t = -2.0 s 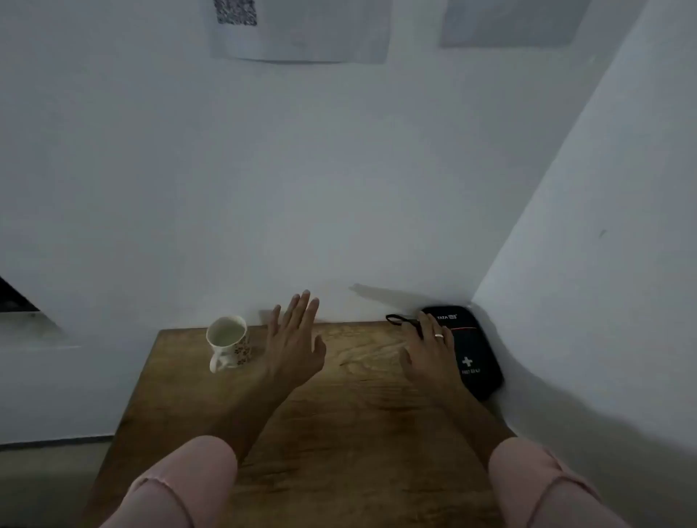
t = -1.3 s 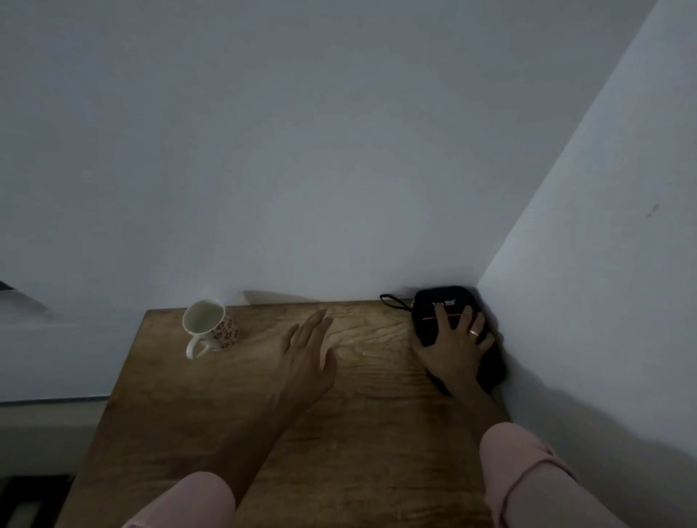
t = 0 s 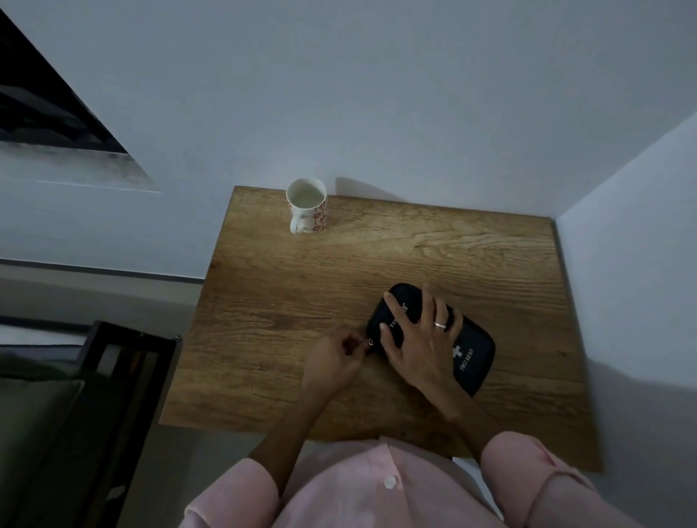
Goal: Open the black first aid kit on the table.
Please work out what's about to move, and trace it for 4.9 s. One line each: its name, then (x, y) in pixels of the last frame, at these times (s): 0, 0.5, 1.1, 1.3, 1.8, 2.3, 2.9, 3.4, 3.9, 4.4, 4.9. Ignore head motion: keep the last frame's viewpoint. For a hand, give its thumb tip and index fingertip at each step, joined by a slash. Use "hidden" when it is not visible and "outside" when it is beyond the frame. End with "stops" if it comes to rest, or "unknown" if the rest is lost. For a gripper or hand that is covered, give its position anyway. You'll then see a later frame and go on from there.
black first aid kit: (430, 339) (432, 338) (430, 334) (430, 335) (429, 336) (427, 340) (418, 337) (417, 290) (416, 293) (411, 292) (409, 302)
left hand: (364, 344)/(365, 345) (362, 349)/(360, 345) (366, 339)/(368, 333) (366, 347)/(366, 351) (364, 339)/(362, 343) (363, 342)/(364, 342) (353, 303)/(350, 308) (368, 332)/(371, 330) (368, 325)/(368, 328) (356, 330)/(357, 329) (341, 310)/(340, 314)
right hand: (387, 325)/(394, 294) (389, 321)/(398, 291) (386, 318)/(394, 286) (389, 318)/(394, 288) (393, 323)/(403, 293) (380, 355)/(380, 342) (389, 405)/(380, 387) (399, 344)/(392, 336) (402, 353)/(397, 348) (432, 328)/(433, 315) (389, 349)/(386, 352)

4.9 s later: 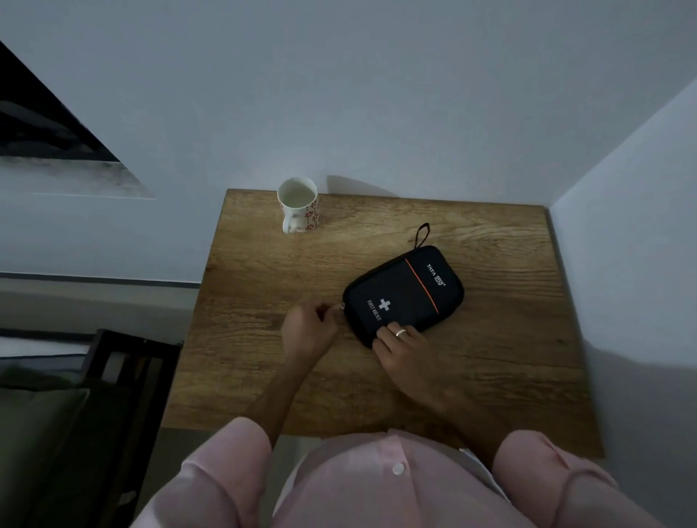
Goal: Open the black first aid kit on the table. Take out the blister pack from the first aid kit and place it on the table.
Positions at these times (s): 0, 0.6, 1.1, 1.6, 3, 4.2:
black first aid kit: (403, 295) (415, 337) (418, 329) stops
blister pack of yellow capsules: hidden hidden (438, 364) (438, 364) (438, 364) (453, 369)
bunch of white paper packets: hidden hidden (424, 345) (419, 337) (504, 335) (527, 329)
silver blister pack of round tablets: hidden hidden (424, 309) (424, 309) (412, 323) (391, 316)
pale printed blister pack: hidden hidden hidden hidden (376, 315) (360, 317)
left hand: (336, 307)/(335, 311) (356, 304)/(350, 290) (365, 325)/(357, 311) (348, 331)/(350, 323) (400, 356)/(394, 329) (405, 360)/(401, 331)
right hand: (385, 344)/(382, 346) (412, 382)/(410, 335) (467, 241)/(462, 230) (401, 356)/(407, 322) (494, 376)/(487, 334) (446, 372)/(450, 348)

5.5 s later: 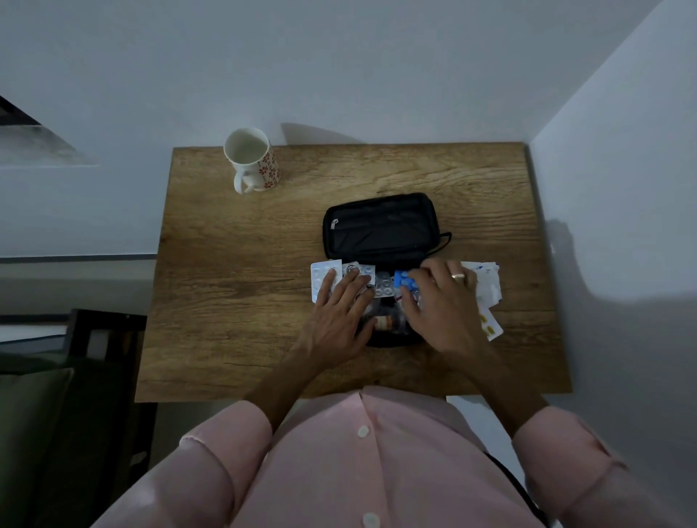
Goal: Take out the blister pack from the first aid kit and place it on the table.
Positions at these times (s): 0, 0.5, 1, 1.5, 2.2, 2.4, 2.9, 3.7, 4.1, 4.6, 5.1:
blue blister pack: (406, 281) (407, 285) (408, 290) (404, 273) (402, 266) (396, 290) (380, 273) (267, 266) stops
crumpled silver pill strip: hidden hidden (448, 257) (448, 257) (448, 257) (448, 257) (448, 257) (448, 257) (446, 256) (464, 271) (464, 271)
silver blister pack of round tablets: (358, 274) (363, 275) (382, 289) (383, 291) (385, 293) (385, 293) (385, 293) (385, 293) (385, 293) (371, 301) (380, 307)
pale printed blister pack: (326, 279) (332, 279) (352, 278) hidden hidden hidden hidden (355, 282) (355, 282) (356, 282) (355, 288)
left hand: (373, 318)/(369, 289) (383, 323)/(376, 290) (397, 312)/(392, 284) (394, 291)/(387, 266) (379, 281)/(372, 266) (395, 290)/(386, 264) (358, 261)/(364, 263) (280, 285)/(276, 278) (339, 282)/(338, 261) (378, 322)/(377, 296) (376, 323)/(376, 296)
right hand: (407, 288)/(416, 278) (409, 300)/(410, 287) (424, 285)/(420, 278) (426, 274)/(429, 268) (434, 266)/(432, 244) (408, 263)/(405, 250) (424, 259)/(425, 242) (478, 286)/(472, 281) (445, 258)/(450, 240) (383, 296)/(375, 282) (405, 305)/(395, 272)

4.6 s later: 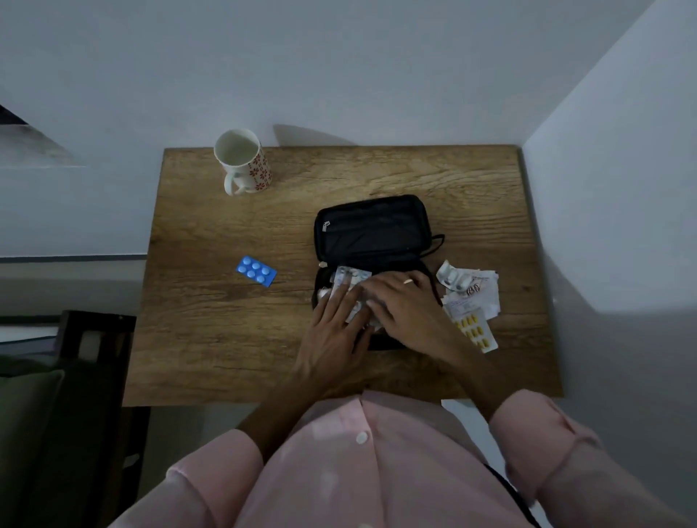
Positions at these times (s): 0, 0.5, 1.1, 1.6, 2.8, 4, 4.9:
square blister pack of red tablets: hidden (388, 290) (398, 285) (396, 277) (371, 259) (331, 244) (267, 287)
silver blister pack of round tablets: (362, 305) (370, 311) (373, 313) stops
left hand: (369, 325)/(368, 299) (367, 327)/(367, 299) (379, 299)/(375, 266) (362, 293)/(370, 283) (343, 264)/(326, 274) (317, 261)/(290, 246) (339, 301)/(333, 279)
right hand: (373, 299)/(366, 285) (396, 308)/(387, 275) (427, 290)/(419, 279) (442, 279)/(411, 251) (407, 252)/(415, 238) (418, 265)/(411, 242) (458, 303)/(457, 263)

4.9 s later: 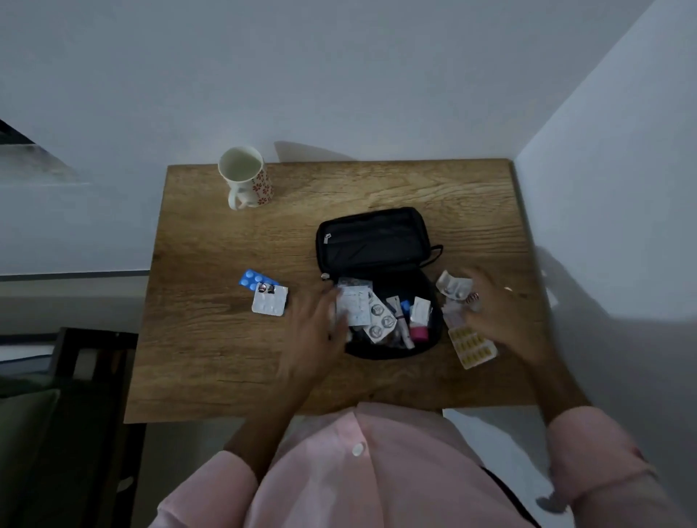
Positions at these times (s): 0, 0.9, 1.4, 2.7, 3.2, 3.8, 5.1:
blister pack of yellow capsules: (472, 344) (472, 344) (472, 344) (472, 344) (469, 327) (485, 311) hidden
bunch of white paper packets: (460, 306) (484, 269) (387, 307) (438, 291) (371, 292) (412, 331) (376, 300)
crumpled silver pill strip: (454, 286) (494, 259) (385, 286) hidden (395, 285) (395, 285) hidden
left hand: (343, 310)/(336, 289) (394, 336)/(390, 315) (391, 335)/(366, 284) (414, 293)/(405, 269) (362, 288)/(354, 276) (408, 331)/(402, 327) (367, 295)/(362, 297)
right hand: (459, 311)/(456, 272) (475, 263)/(486, 248) (388, 300)/(390, 286) (438, 299)/(450, 276) (443, 342)/(477, 327) (477, 314)/(490, 322) (405, 287)/(413, 271)

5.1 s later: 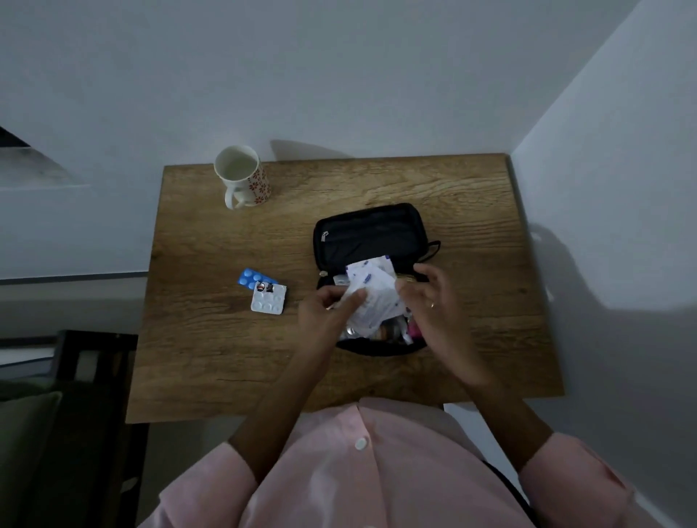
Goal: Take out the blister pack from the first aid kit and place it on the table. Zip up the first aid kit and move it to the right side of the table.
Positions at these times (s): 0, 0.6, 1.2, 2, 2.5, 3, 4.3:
black first aid kit: (376, 300) (376, 300) (376, 300) (378, 308) (380, 306) (379, 306) (388, 284)
left hand: (364, 292)/(359, 294) (368, 304)/(358, 270) (358, 289)/(324, 258) (301, 299)/(296, 277) (362, 300)/(364, 274) (310, 282)/(323, 277) (313, 271)/(314, 280)
right hand: (402, 283)/(410, 267) (393, 297)/(400, 279) (416, 273)/(423, 256) (450, 313)/(427, 302) (378, 302)/(379, 270) (357, 354)/(345, 290) (343, 295)/(376, 240)

